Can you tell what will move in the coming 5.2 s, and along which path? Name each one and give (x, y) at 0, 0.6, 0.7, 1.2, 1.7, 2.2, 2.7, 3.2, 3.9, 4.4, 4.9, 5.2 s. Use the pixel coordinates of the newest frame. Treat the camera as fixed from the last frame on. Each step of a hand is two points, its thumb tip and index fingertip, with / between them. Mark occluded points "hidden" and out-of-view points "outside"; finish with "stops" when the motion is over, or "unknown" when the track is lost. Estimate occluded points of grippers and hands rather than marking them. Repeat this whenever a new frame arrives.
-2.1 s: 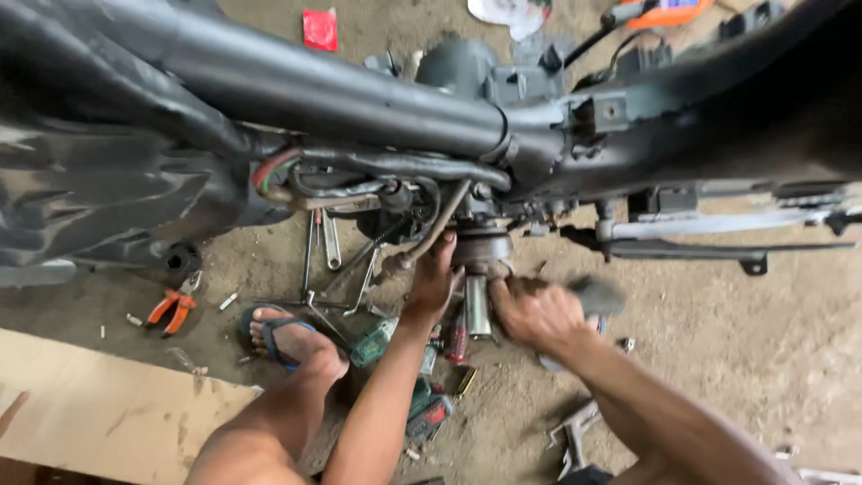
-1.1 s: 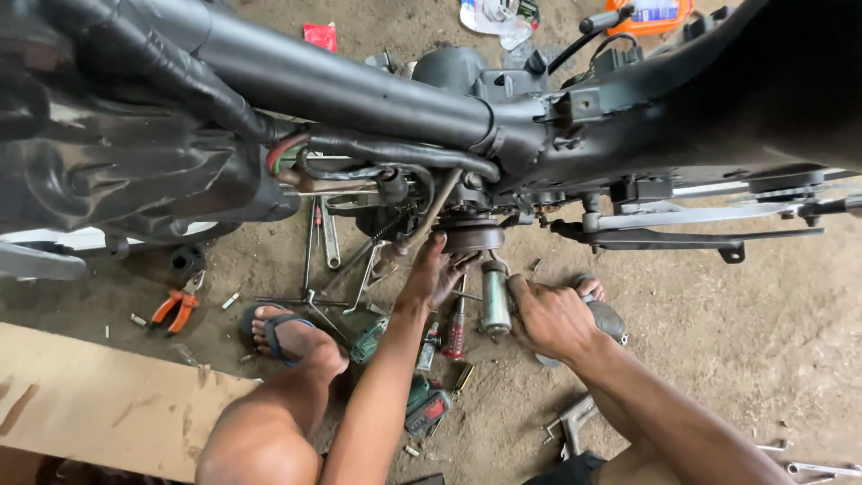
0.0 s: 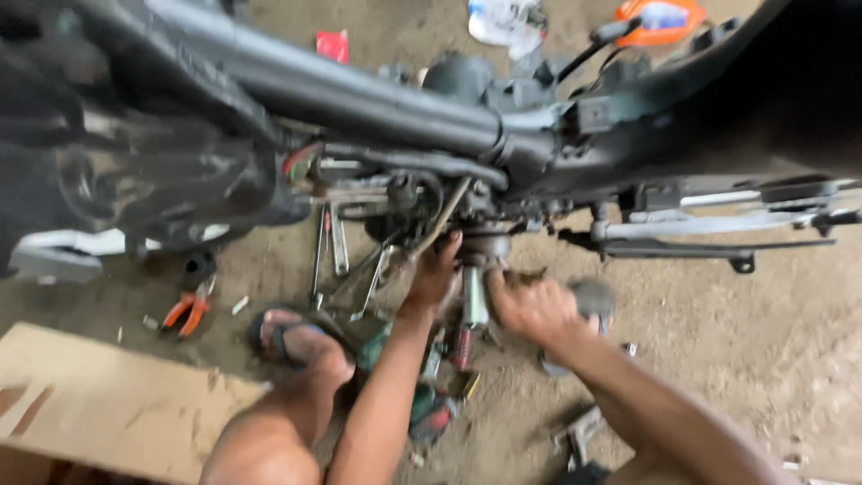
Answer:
metal hammer with black handle: (477, 296) (470, 312) (466, 316) (464, 346) (470, 293) (475, 311) (477, 309) (471, 327) (471, 353) (480, 322) (473, 321) (483, 291)
left hand: (462, 231)/(459, 233) (446, 229)/(464, 230) (444, 238)/(472, 239) (460, 225)/(451, 228) (443, 231)/(436, 231) (450, 233)/(440, 233) (437, 234)/(452, 232) (455, 228)/(453, 232) (454, 232)/(441, 232) (454, 223)/(446, 220) (450, 226)/(445, 227) (457, 223)/(448, 223)
right hand: (508, 292)/(502, 266) (498, 305)/(486, 282) (484, 329)/(489, 297) (482, 324)/(480, 316) (498, 295)/(496, 269) (497, 328)/(501, 298) (495, 322)/(496, 285) (489, 307)/(490, 301) (485, 335)/(493, 336) (505, 321)/(497, 307) (500, 304)/(483, 288) (505, 289)/(499, 272)

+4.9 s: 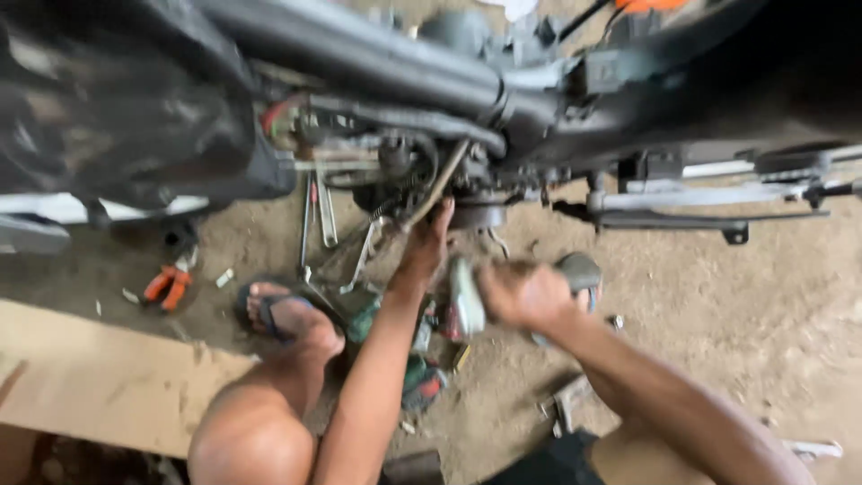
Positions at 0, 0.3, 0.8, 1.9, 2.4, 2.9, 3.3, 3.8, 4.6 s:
metal hammer with black handle: (469, 296) (480, 266) (471, 299) (476, 296) (485, 268) (495, 266) (519, 255) (535, 256) (534, 255)
left hand: (448, 198)/(442, 200) (456, 194)/(446, 195) (458, 201)/(440, 201) (455, 197)/(452, 196) (449, 197)/(440, 191) (469, 206)/(437, 205) (429, 205)/(448, 197) (449, 209)/(453, 208) (464, 211)/(451, 207)
right hand: (497, 279)/(480, 262) (503, 264)/(497, 246) (492, 279)/(494, 277) (491, 281)/(509, 286) (502, 251)/(530, 285) (501, 290)/(512, 251) (512, 281)/(531, 261) (529, 255)/(511, 271) (528, 249)/(507, 262)

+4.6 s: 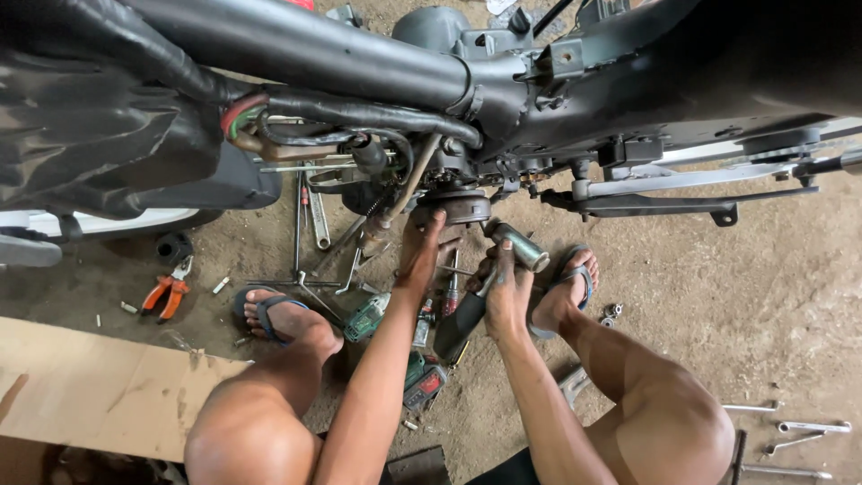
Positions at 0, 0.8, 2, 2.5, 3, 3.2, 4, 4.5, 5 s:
metal hammer with black handle: (516, 248) (544, 269) (520, 251) (533, 254) (527, 258) (512, 240) (447, 306) (462, 259) (444, 257)
left hand: (444, 210)/(434, 207) (441, 210)/(429, 209) (429, 206)/(447, 195) (434, 197)/(439, 193) (429, 208)/(435, 203) (429, 217)/(432, 214) (428, 190)/(441, 202) (422, 206)/(442, 219) (434, 212)/(438, 191)
right hand: (509, 242)/(490, 256) (559, 271)/(531, 270) (523, 239)/(502, 258) (537, 242)/(514, 256) (533, 243)/(500, 256) (510, 226)/(494, 251) (447, 302)/(456, 289) (491, 265)/(489, 254) (472, 252)/(471, 240)

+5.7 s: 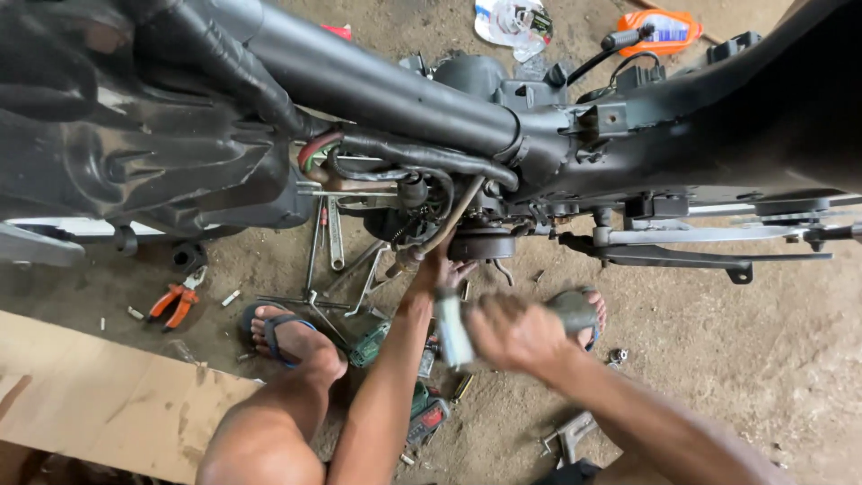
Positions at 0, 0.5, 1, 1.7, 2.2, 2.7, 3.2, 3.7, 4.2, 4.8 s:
metal hammer with black handle: (455, 330) (470, 284) (465, 288) (550, 286) (523, 280) (530, 284) (517, 274) (529, 274) (533, 293) (525, 295)
left hand: (457, 234)/(457, 232) (458, 236)/(464, 225) (443, 222)/(446, 219) (465, 229)/(438, 229) (450, 213)/(412, 194) (448, 213)/(450, 209) (452, 214)/(410, 195) (452, 211)/(436, 203) (458, 212)/(426, 197) (457, 207)/(447, 199)
right hand: (485, 308)/(486, 298) (497, 290)/(484, 278) (493, 289)/(495, 272) (546, 284)/(528, 300) (540, 280)/(512, 284) (538, 275)/(515, 284) (528, 264)/(502, 277) (536, 269)/(510, 279) (525, 278)/(511, 286) (506, 288)/(503, 288)

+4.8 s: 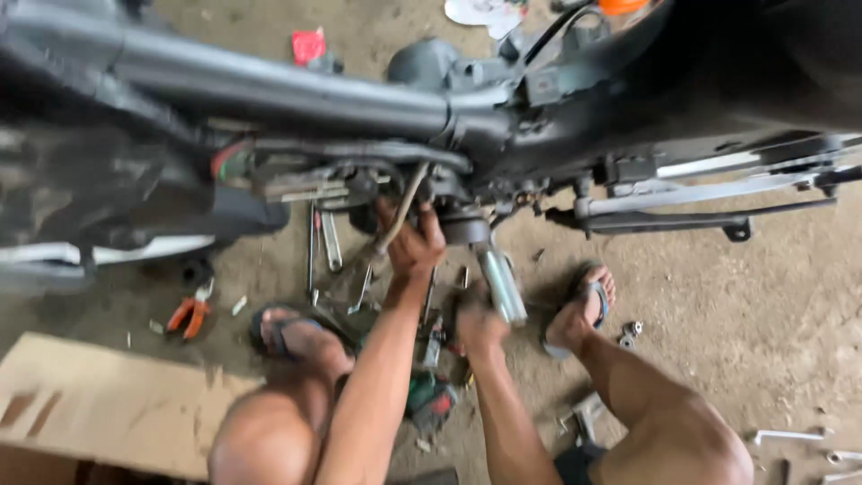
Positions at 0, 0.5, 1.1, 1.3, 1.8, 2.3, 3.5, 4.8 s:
metal hammer with black handle: (501, 283) (499, 259) (447, 299) (445, 296) (434, 288) (429, 313) (430, 288) (462, 285)
left hand: (420, 201)/(407, 194) (407, 228)/(412, 227) (410, 211)/(444, 226) (412, 218)/(447, 223) (431, 219)/(445, 228) (420, 220)/(447, 214) (421, 220)/(441, 224) (414, 224)/(447, 212)
right hand: (480, 278)/(477, 278) (479, 260)/(482, 264) (476, 305)/(476, 278) (475, 311)/(477, 281) (473, 289)/(454, 263) (461, 297)/(457, 290) (458, 275)/(454, 266) (484, 309)/(487, 275)

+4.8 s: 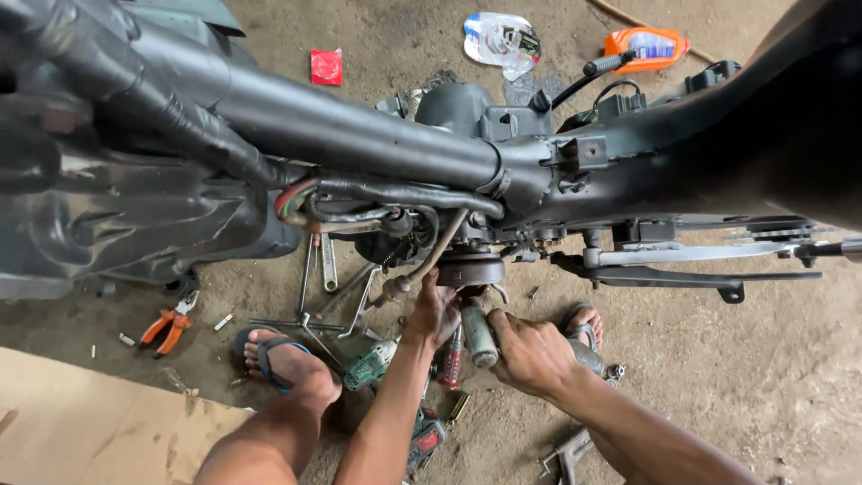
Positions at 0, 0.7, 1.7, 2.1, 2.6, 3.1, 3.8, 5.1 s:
metal hammer with black handle: (480, 334) (522, 324) (483, 393) stops
round dark metal flywheel: (470, 271) (470, 271) (473, 272) (467, 263) (460, 281) (453, 308) (484, 370) (450, 358)
left hand: (432, 265)/(462, 255) (472, 272)/(444, 261) (437, 268)/(425, 254) (431, 261)/(415, 251) (421, 265)/(414, 261) (410, 291)/(418, 285) (469, 341)/(438, 322) (408, 329)/(420, 342)
right hand: (496, 358)/(501, 324) (512, 345)/(526, 321) (523, 272)/(513, 261) (509, 258)/(500, 249) (497, 281)/(496, 277) (462, 335)/(468, 286) (517, 383)/(498, 324) (476, 236)/(456, 246)

